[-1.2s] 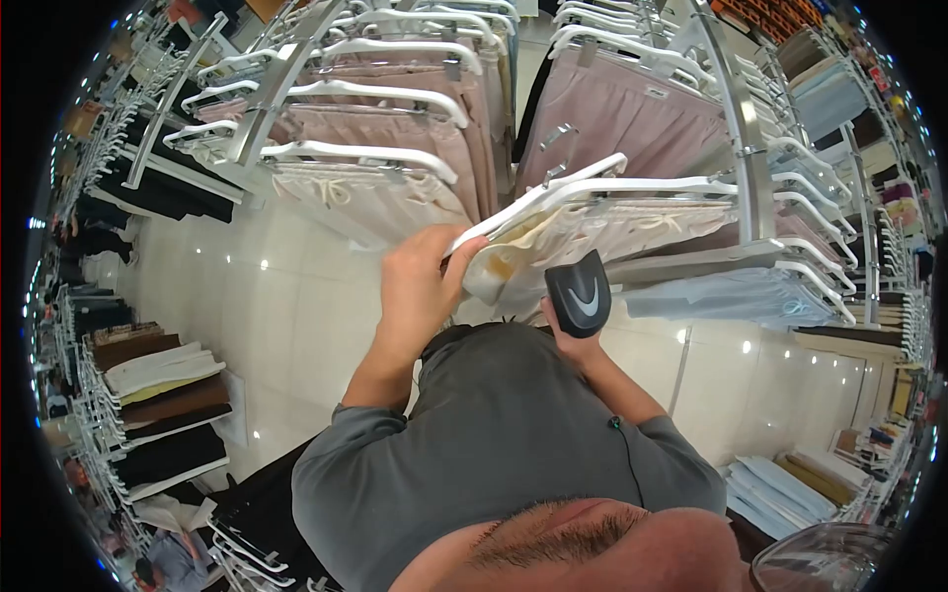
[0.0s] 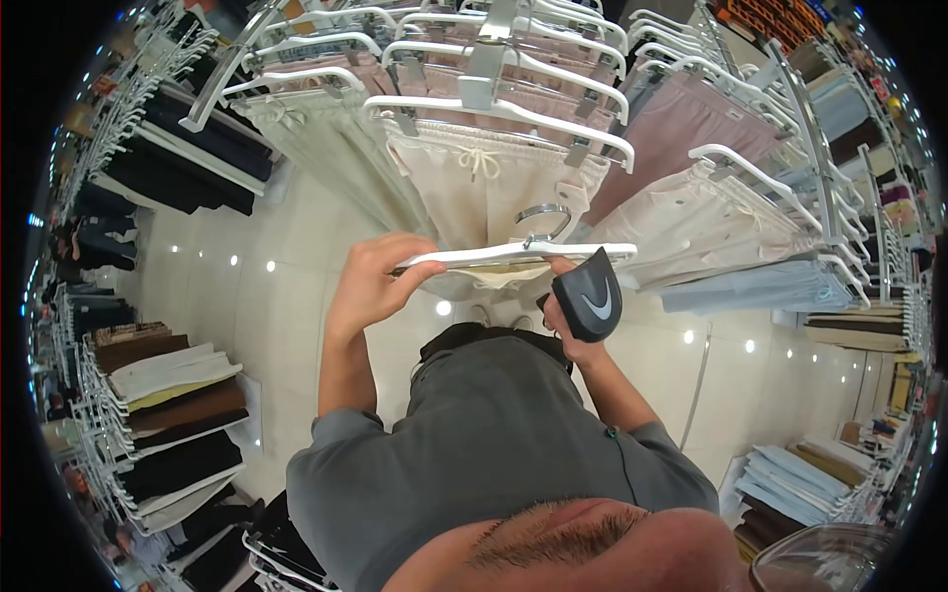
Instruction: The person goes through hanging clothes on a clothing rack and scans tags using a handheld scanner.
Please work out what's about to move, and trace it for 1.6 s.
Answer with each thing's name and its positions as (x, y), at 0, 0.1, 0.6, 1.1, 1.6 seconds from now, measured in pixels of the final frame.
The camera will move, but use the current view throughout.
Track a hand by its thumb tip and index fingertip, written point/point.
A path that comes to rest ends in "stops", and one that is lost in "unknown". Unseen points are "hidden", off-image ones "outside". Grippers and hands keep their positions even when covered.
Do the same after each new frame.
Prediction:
cream drawstring pants on a white hanger: (504, 269) (492, 266) (350, 218) (244, 169) (228, 161)
black handheld barcode scanner: (588, 297) (573, 292) (407, 250) (288, 179) (265, 156)
left hand: (438, 265)/(434, 254) (424, 262)/(420, 251) (309, 202)/(308, 194) (222, 143)/(219, 134) (209, 135)/(205, 127)
right hand: (548, 303)/(557, 261) (535, 303)/(540, 265) (375, 252)/(375, 220) (269, 192)/(268, 157) (246, 181)/(255, 140)

